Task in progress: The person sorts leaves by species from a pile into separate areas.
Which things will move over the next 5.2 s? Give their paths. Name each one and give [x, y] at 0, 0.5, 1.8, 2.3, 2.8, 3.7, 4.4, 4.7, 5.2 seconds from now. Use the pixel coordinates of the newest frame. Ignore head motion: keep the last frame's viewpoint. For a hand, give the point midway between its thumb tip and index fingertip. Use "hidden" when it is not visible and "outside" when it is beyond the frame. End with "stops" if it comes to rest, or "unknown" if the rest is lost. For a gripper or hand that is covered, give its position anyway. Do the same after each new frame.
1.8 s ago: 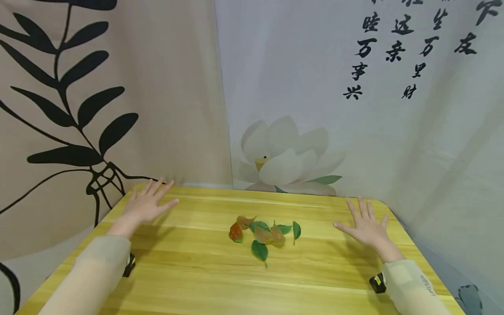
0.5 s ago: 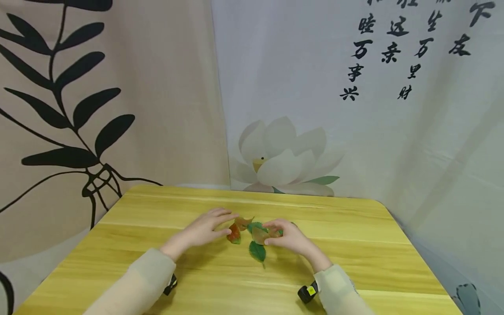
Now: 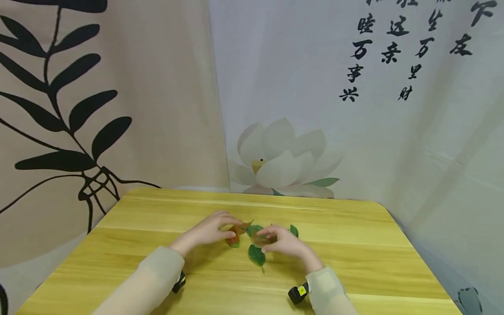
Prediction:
red leaf: [233, 239] [233, 238] [239, 235] [241, 232] [239, 230] [226, 228] [210, 219] [197, 216] [173, 211]
red leaf: [259, 239] [259, 239] [263, 239] [271, 230] [276, 229] [274, 236] stops
left hand: [234, 228] [235, 233] [235, 232] [237, 228] [236, 225] [222, 222] [205, 212] [192, 208] [172, 204]
right hand: [254, 241] [256, 243] [262, 239] [268, 227] [273, 223] [270, 228] stops

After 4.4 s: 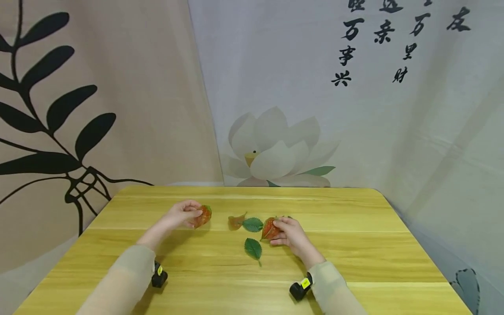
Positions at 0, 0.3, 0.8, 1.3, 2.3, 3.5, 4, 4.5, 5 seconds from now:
red leaf: [202, 216] [189, 213] [164, 209] [159, 215] stops
red leaf: [270, 229] [270, 229] [271, 230] [271, 230] [270, 230] [220, 212] [199, 210] [190, 215] [184, 216]
left hand: [198, 209] [184, 205] [163, 202] [154, 211] [153, 216] [156, 217] stops
right hand: [267, 222] [267, 222] [268, 222] [267, 222] [267, 223] [215, 206] [195, 205] [189, 213] [183, 211]

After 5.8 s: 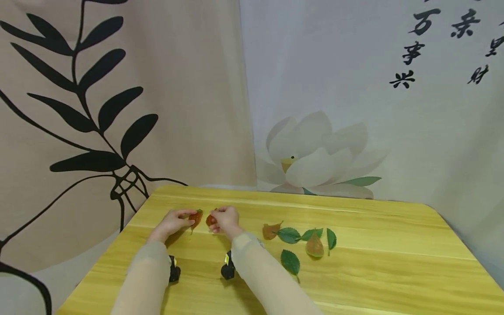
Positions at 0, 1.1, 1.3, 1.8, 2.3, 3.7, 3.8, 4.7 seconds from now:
left hand: [192, 217] [190, 213] [190, 211] [185, 211] [200, 203] [264, 230] [264, 231] [263, 217]
right hand: [207, 211] [209, 207] [209, 207] [256, 218] [317, 235] [312, 253] stops

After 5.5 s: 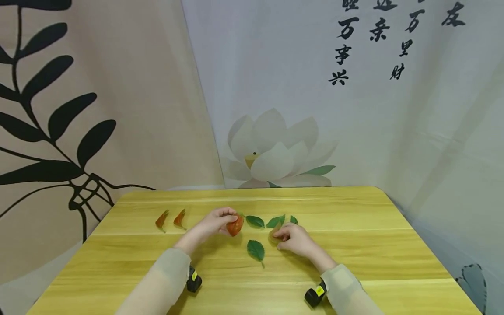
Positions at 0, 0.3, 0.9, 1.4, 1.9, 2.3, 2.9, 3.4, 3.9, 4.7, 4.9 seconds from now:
red leaf: [235, 226] [235, 227] [238, 228] [241, 225] [233, 227] [229, 225] [220, 221] [212, 218] stops
red leaf: [274, 235] [276, 234] [277, 233] [282, 231] stops
left hand: [233, 218] [234, 220] [237, 222] [237, 218] [230, 217] [223, 219] [214, 222] [206, 217] stops
right hand: [270, 241] [272, 234] [276, 227] [281, 225] stops

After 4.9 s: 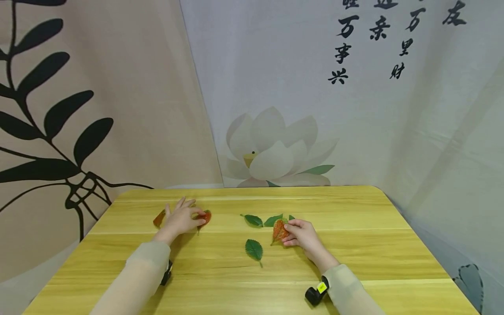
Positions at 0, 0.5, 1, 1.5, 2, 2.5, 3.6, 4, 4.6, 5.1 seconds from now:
red leaf: [280, 231] [280, 230] [273, 224] [233, 208] [218, 214] [219, 215] stops
left hand: [201, 218] [198, 216] [199, 216] [198, 217] [198, 217] [198, 217] [197, 213] [199, 212] [204, 202] [230, 202]
right hand: [280, 224] [279, 225] [273, 218] [232, 203] [217, 208] [220, 208] [220, 206] [219, 205] [226, 196] [273, 201]

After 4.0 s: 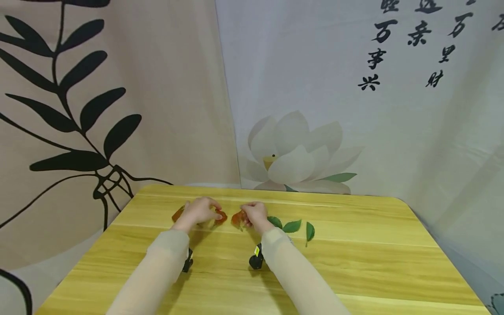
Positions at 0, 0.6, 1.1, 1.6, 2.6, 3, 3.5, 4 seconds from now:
left hand: [217, 211] [223, 203] [250, 204] [273, 230] [258, 251] [264, 250] stops
right hand: [237, 206] [245, 197] [292, 206] [301, 227] [276, 247] [276, 248] [280, 243] [311, 219]

